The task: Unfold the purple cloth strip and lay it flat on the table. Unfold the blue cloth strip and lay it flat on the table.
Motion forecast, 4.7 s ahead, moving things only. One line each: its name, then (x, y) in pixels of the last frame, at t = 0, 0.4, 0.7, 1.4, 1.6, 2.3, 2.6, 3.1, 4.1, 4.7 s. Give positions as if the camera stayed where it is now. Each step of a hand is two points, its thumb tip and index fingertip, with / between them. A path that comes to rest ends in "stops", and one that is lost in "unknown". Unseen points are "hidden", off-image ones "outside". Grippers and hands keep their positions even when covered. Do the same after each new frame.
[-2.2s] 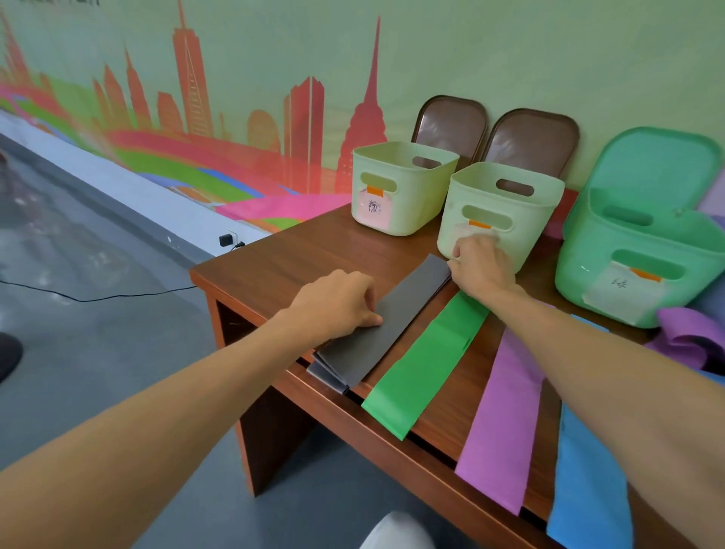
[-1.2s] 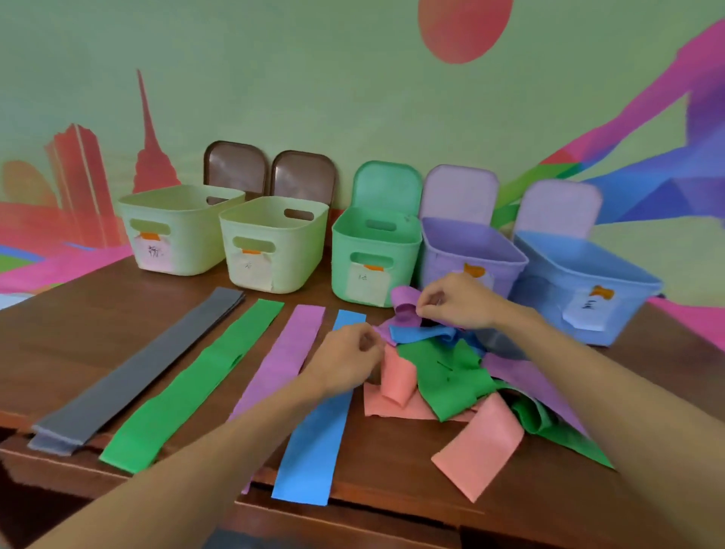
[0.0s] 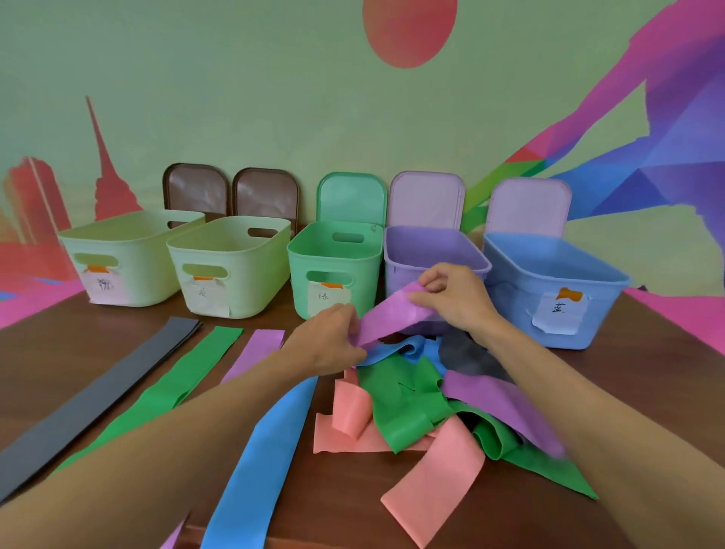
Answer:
purple cloth strip: (385, 318) (381, 286) (389, 273) (238, 319) (199, 347) (201, 418) (205, 424) (202, 427) (191, 440) (191, 440)
left hand: (362, 350)/(353, 331) (363, 328)/(359, 315) (370, 296)/(366, 304) (247, 304)/(245, 324) (200, 345)/(202, 361) (200, 413)/(213, 406) (203, 425)/(214, 409) (206, 434)/(209, 399) (354, 345)/(368, 332) (369, 343)/(368, 343)
right hand: (408, 298)/(416, 288) (400, 221)/(413, 215) (420, 177)/(429, 172) (341, 205)/(345, 199) (303, 229)/(309, 223) (266, 322)/(268, 321) (267, 332)/(273, 329) (269, 329)/(278, 319) (424, 333)/(424, 337) (417, 346)/(421, 342)

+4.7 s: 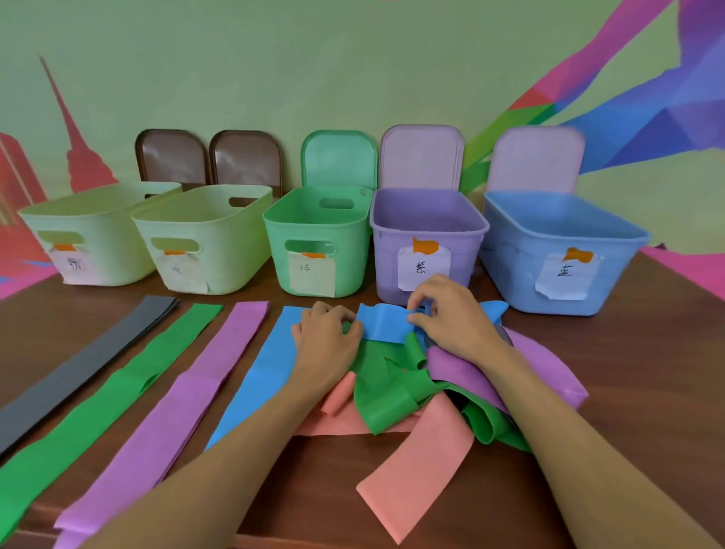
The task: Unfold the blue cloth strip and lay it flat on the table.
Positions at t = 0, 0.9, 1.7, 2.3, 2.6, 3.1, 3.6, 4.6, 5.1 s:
blue cloth strip: (385, 323) (406, 284) (424, 213) (351, 210) (307, 244) (253, 357) (244, 412) (239, 432) (239, 432)
left hand: (355, 316)/(355, 316) (382, 239)/(373, 228) (414, 264)/(415, 271) (355, 210)/(356, 229) (315, 281)/(317, 285) (232, 423)/(266, 381) (220, 467)/(247, 437) (243, 453)/(245, 408) (322, 328)/(334, 325)
right hand: (407, 318)/(410, 314) (399, 256)/(400, 252) (466, 123)/(468, 124) (448, 96)/(453, 93) (402, 127)/(400, 120) (333, 237)/(337, 234) (304, 309)/(304, 310) (319, 292)/(315, 298) (381, 305)/(380, 308)

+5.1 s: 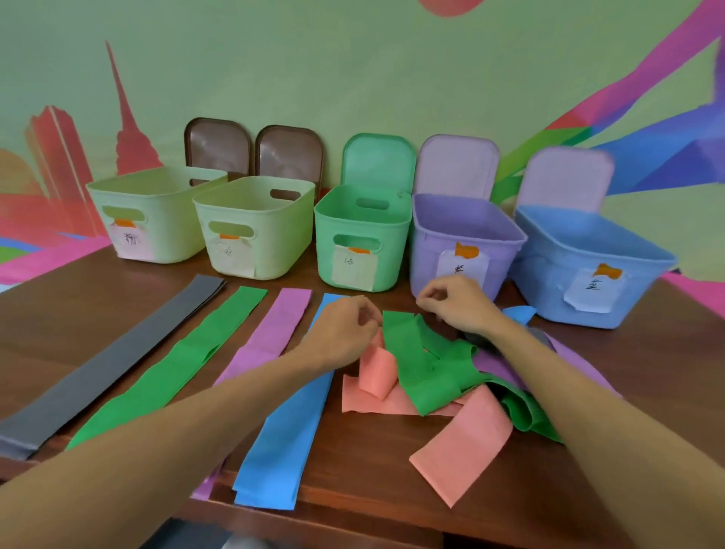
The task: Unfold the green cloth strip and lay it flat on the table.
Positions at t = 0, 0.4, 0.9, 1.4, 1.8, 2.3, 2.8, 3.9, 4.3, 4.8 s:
green cloth strip: (421, 364) (417, 368) (412, 356) (415, 320) (432, 292) (472, 268) (414, 261) (171, 359) (181, 368) (186, 370)
left hand: (371, 318)/(381, 316) (388, 315)/(390, 313) (405, 285)/(402, 286) (402, 242)/(402, 247) (423, 310)/(430, 298) (459, 306)/(461, 308) (414, 247)/(430, 250) (147, 359)/(150, 350) (157, 372)/(154, 353) (157, 384)/(150, 358)
right hand: (420, 302)/(418, 305) (422, 312)/(421, 316) (416, 297)/(415, 301) (414, 233)/(414, 235) (441, 187)/(437, 190) (524, 162)/(518, 155) (498, 161)/(498, 157) (266, 272)/(264, 274) (258, 285)/(258, 283) (259, 286)/(258, 288)

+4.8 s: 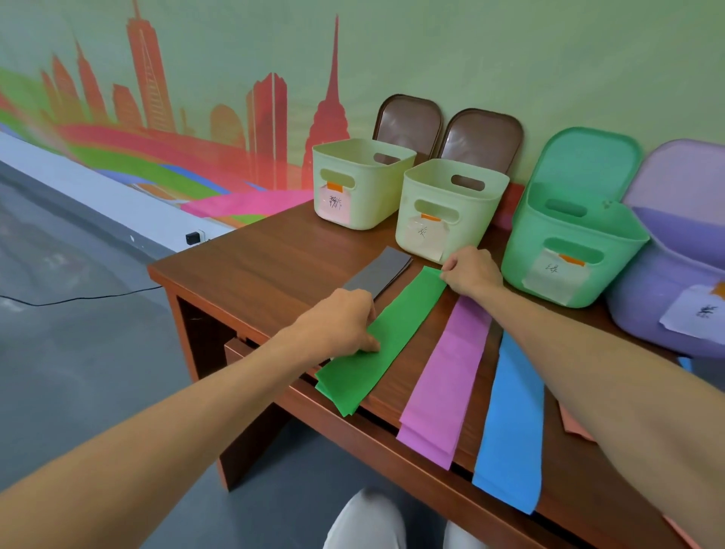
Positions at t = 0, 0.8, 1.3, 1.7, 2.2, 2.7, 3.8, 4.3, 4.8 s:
green cloth strip: (709, 420) (709, 420) (709, 420) (690, 420) (704, 406) outside outside (632, 256) (425, 296)
left hand: (381, 344)/(370, 318) (502, 336)/(507, 339) (640, 346)/(632, 350) (640, 366)/(641, 357) (659, 345)/(668, 365) outside/(698, 360) outside (576, 280)/(573, 286) (407, 299)/(406, 305)
right hand: (444, 272)/(440, 273) (574, 315)/(569, 314) (669, 360)/(656, 350) (655, 364)/(641, 347) (699, 342)/(702, 344) outside outside outside (507, 227)/(509, 221)

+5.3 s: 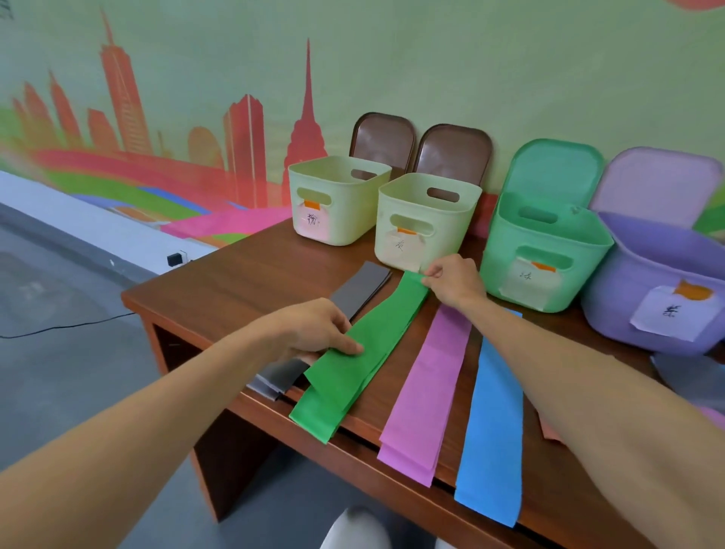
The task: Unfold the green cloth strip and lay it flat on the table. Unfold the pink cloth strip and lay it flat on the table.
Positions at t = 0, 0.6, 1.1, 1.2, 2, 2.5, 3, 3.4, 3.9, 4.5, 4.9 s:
green cloth strip: (372, 340) (370, 351) (361, 357) stops
green cloth strip: outside outside outside outside outside outside outside outside outside outside (638, 275)
left hand: (363, 349)/(358, 350) (362, 362)/(344, 342) (411, 330)/(412, 321) (439, 327)/(444, 324) (696, 462)/(680, 447) (694, 392)/(700, 391) outside outside outside outside (611, 270)/(599, 298)
right hand: (424, 278)/(424, 279) (426, 283)/(424, 285) (458, 289)/(455, 282) (488, 297)/(483, 293) (678, 398)/(675, 402) (687, 376)/(674, 383) (710, 351)/(691, 340) outside outside outside outside

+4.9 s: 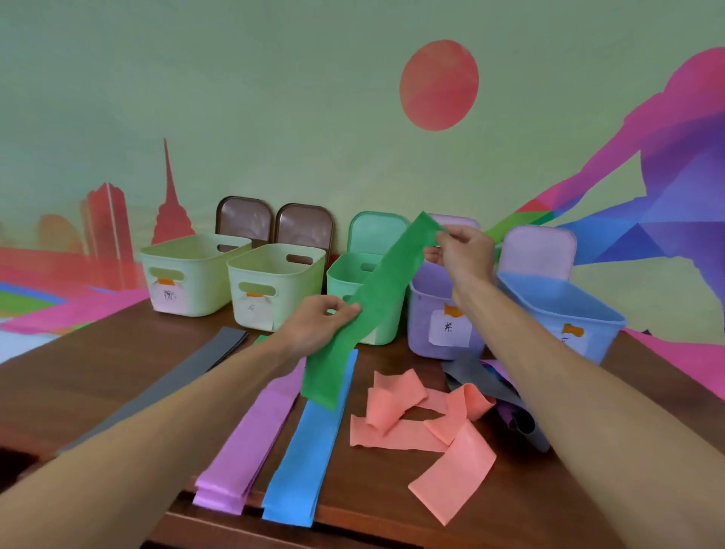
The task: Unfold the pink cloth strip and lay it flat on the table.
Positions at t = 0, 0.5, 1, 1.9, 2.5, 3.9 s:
green cloth strip: (365, 306) (221, 366) (203, 396) (203, 416) (221, 392) (221, 392)
pink cloth strip: (399, 394) (399, 394) (399, 394) (399, 394) (399, 394) (446, 390)
left hand: (361, 304)/(360, 325) (222, 358)/(221, 362) (201, 395)/(197, 394) (204, 403)/(197, 388) (326, 372)/(335, 372) (436, 366)/(425, 380)
right hand: (441, 239)/(436, 230) (319, 294)/(317, 293) (279, 330)/(277, 334) (285, 333)/(284, 331) (362, 341)/(360, 344) (441, 351)/(441, 361)

